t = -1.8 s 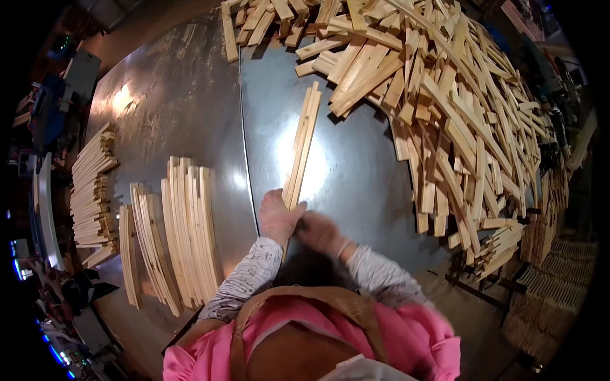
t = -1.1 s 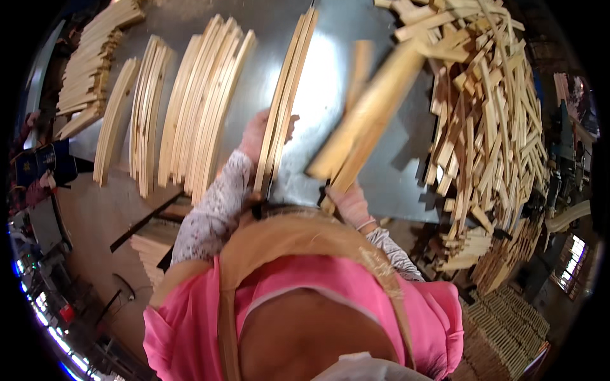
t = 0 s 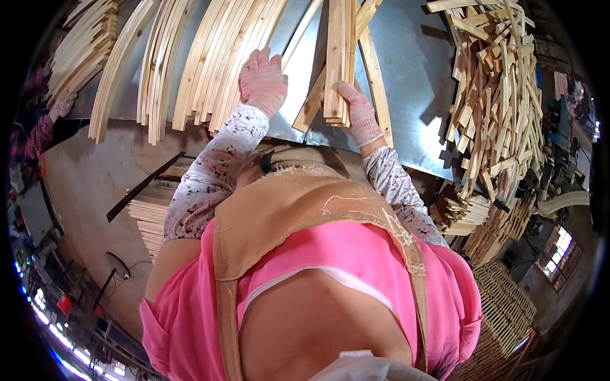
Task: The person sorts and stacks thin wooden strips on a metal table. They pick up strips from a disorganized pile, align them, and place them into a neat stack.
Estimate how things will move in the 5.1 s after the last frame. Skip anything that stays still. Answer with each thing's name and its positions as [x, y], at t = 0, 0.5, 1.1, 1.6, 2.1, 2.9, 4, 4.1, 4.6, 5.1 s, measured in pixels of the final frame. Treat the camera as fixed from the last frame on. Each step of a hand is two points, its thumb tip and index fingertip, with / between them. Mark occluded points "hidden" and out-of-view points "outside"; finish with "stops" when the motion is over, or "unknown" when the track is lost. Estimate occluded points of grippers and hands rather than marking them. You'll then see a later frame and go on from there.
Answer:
small bunch of wooden strips: [340, 52] [327, 69] outside [278, 18] hidden hidden hidden hidden hidden hidden
curved wooden strip: hidden hidden hidden hidden [283, 45] [360, 59] [406, 81] [411, 81] [410, 67] [432, 71]
reddish wooden strip: hidden hidden hidden hidden [125, 61] [239, 40] [367, 47] [367, 47] [367, 47] [332, 37]
left hand: [278, 73]/[264, 54] [304, 20]/[331, 7] [239, 29]/[216, 22] [267, 21]/[272, 23] [173, 42]/[188, 35] [254, 53]/[250, 42] [261, 88]/[256, 75] [262, 91]/[259, 79] [282, 83]/[263, 67] [302, 73]/[291, 53]
right hand: [339, 83]/[331, 80] [356, 118]/[343, 100] [255, 102]/[270, 81] [256, 80]/[284, 45] [286, 98]/[296, 74] [336, 107]/[357, 89] [401, 152]/[406, 134] [400, 150]/[405, 134] [399, 136]/[405, 121] [413, 138]/[428, 126]

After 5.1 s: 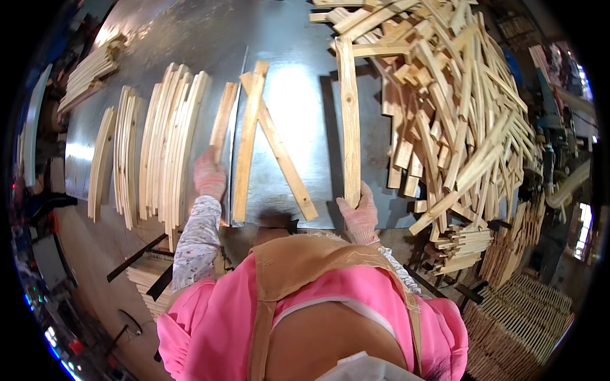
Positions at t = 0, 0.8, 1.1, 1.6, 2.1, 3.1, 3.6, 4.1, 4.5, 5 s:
yellowish wooden strip: [248, 138] [248, 138] [248, 138] [248, 138] [248, 138] [248, 138] [248, 138] [248, 138] [260, 140] [210, 142]
curved wooden strip: [350, 122] [506, 220] [478, 251] [457, 274] [448, 270] [456, 272] hidden hidden hidden hidden
tan wooden strip: hidden hidden hidden hidden hidden hidden hidden hidden [381, 102] [445, 168]
left hand: [224, 162]/[213, 145] [495, 233]/[495, 217] [478, 267]/[483, 256] [429, 255]/[428, 242] [421, 257]/[420, 245] [420, 255]/[417, 244] [426, 258]/[423, 247] [277, 176]/[258, 165] [260, 175]/[251, 157] [218, 193]/[202, 179]
right hand: [339, 201]/[359, 183] [466, 249]/[479, 237] [450, 256]/[455, 252] [445, 272]/[443, 275] [437, 269]/[434, 269] [457, 258]/[452, 263] [446, 259]/[449, 262] [404, 237]/[401, 235] [356, 130]/[361, 129] [423, 202]/[444, 199]

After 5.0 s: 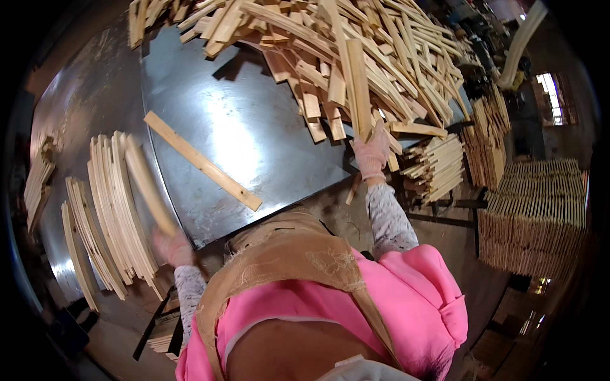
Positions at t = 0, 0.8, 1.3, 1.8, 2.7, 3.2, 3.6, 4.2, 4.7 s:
flat knotted wooden strip: [203, 160] [203, 160] [203, 160] [203, 160] [157, 213] hidden hidden hidden hidden
wide stack of wooden strips: [119, 210] [119, 210] [119, 210] [119, 210] [127, 223] [108, 232] [45, 194] [127, 213] [130, 214]
narrow bundle of wooden strips: [92, 236] [92, 236] [92, 236] [92, 236] [92, 236] [92, 236] [92, 236] [92, 236] [83, 248]
tan wooden strip: [359, 95] [335, 74] [221, 120] [193, 99] hidden hidden hidden hidden hidden
pale wooden strip: hidden [328, 80] [172, 148] [147, 203] hidden hidden hidden hidden hidden
left hand: [176, 227]/[157, 222] [257, 151]/[239, 133] [205, 199]/[197, 198] [165, 252]/[144, 241] [111, 210]/[102, 208] [92, 210]/[80, 198] [33, 193]/[27, 174] [117, 224]/[112, 213] [107, 247]/[92, 250]
right hand: [357, 137]/[376, 123] [324, 106]/[330, 85] [220, 137]/[232, 121] [217, 150]/[222, 137] [139, 198]/[159, 174] [120, 193]/[123, 164] [56, 156]/[55, 117] [173, 199]/[157, 183] [182, 201]/[168, 181]

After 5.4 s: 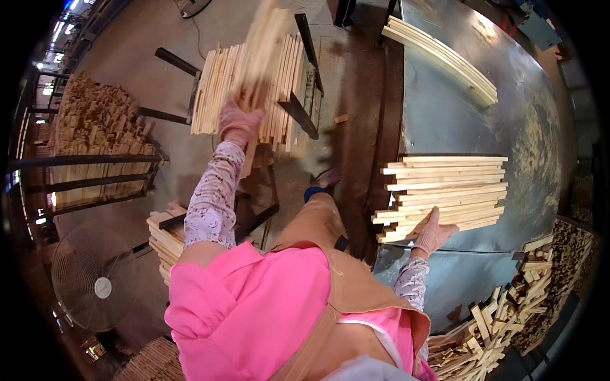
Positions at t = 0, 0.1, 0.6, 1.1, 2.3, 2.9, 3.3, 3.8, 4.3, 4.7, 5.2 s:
pinkish wooden strip: hidden hidden hidden hidden [451, 267] [452, 221] hidden hidden hidden hidden hidden
long pale wooden strip: hidden hidden hidden hidden [438, 338] [434, 242] [441, 210] hidden hidden hidden hidden
light wooden strip: hidden hidden hidden hidden [449, 317] [449, 317] [482, 242] [464, 209] hidden hidden hidden
pair of curved wooden strips: hidden hidden hidden hidden [477, 326] [477, 326] [477, 326] [477, 326] [469, 328] [477, 285] [473, 228]
left hand: [262, 112]/[235, 92] [258, 104]/[229, 94] [301, 99]/[289, 80] [356, 206]/[361, 193] [408, 292]/[407, 281] [395, 233]/[412, 217] [391, 213]/[414, 200] [402, 194]/[423, 173] [410, 196]/[430, 172] [430, 252]/[435, 239] [410, 207]/[432, 188]
right hand: [437, 208]/[456, 226] [438, 212]/[456, 230] [432, 206]/[446, 226] [421, 351]/[428, 358] [416, 316]/[431, 312] [465, 242]/[460, 245] [477, 227]/[484, 241] [457, 243]/[461, 239] [451, 264]/[467, 260] [477, 249]/[469, 246] [469, 263]/[473, 268]

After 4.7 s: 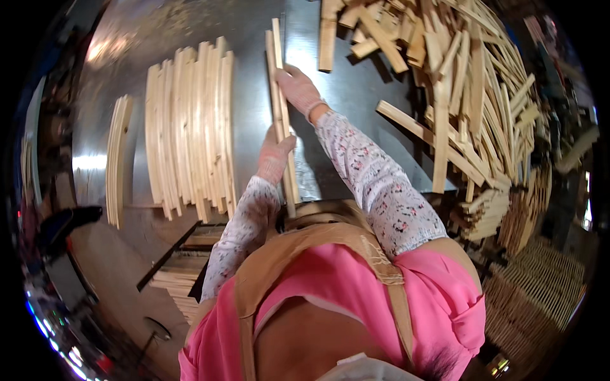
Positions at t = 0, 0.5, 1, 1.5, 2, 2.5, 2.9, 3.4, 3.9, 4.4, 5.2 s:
wide stack of wooden strips: [191, 129] [191, 129] [191, 129] [191, 129] [191, 129] [191, 129] [191, 129] [198, 136] [170, 144] [116, 156] [122, 158]
pair of curved wooden strips: [282, 116] [230, 122] hidden hidden hidden hidden hidden hidden hidden hidden hidden
slender wooden strip: [328, 33] [328, 16] [238, 123] [242, 148] [244, 149] [256, 120] [185, 163] [153, 152] hidden hidden hidden
flat wooden strip: hidden hidden hidden hidden hidden hidden hidden hidden hidden [400, 128] [344, 113]
left hand: [289, 139]/[279, 127] [249, 170]/[224, 151] [233, 162]/[222, 151] [251, 227]/[260, 228] [243, 229]/[250, 226] [270, 210]/[248, 201] [187, 168]/[184, 145] [169, 166]/[157, 164] [158, 188]/[143, 178] [141, 186]/[125, 188] [348, 133]/[348, 122]
right hand: [272, 75]/[279, 78] [305, 64]/[313, 53] [256, 182]/[251, 161] [254, 142]/[259, 121] [249, 143]/[253, 137] [255, 121]/[246, 130] [240, 146]/[232, 124] [244, 117]/[258, 112] [198, 132]/[211, 120] [147, 167]/[146, 161] [375, 103]/[382, 92]

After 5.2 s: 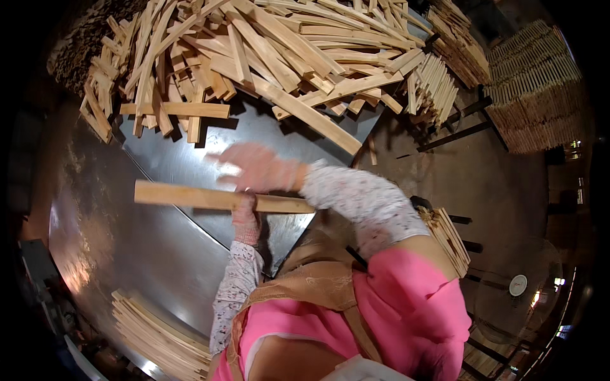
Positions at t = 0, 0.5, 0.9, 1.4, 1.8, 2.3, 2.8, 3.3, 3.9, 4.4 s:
flat wooden strip: [224, 198] [225, 189] [180, 244] [175, 283] [159, 326] hidden hidden hidden hidden hidden
broad wooden strip: [291, 105] [291, 105] [178, 227] [167, 274] hidden hidden hidden hidden hidden hidden
thin pale wooden strip: [334, 93] [268, 130] [223, 231] [183, 283] hidden hidden hidden hidden hidden hidden
loose bunch of wooden strips: hidden hidden hidden hidden [174, 67] [174, 67] [167, 82] [185, 202] [182, 232] [182, 232]
arched wooden strip: hidden hidden hidden hidden hidden hidden hidden hidden [155, 201] [119, 202]
left hand: [250, 196]/[246, 184] [237, 184]/[237, 185] [192, 227]/[197, 222] [190, 274]/[176, 276] [196, 333]/[179, 341] [139, 158]/[131, 159] [156, 108]/[156, 111] [219, 251]/[212, 246] [152, 303]/[147, 304] [157, 279]/[145, 278]
right hand: [232, 167]/[231, 149] [303, 144]/[309, 128] [203, 220]/[207, 216] [179, 269]/[183, 261] [181, 232]/[173, 226] [165, 61]/[179, 63] [154, 101]/[162, 90] [217, 243]/[207, 225] [193, 169]/[165, 164] [153, 204]/[137, 183]

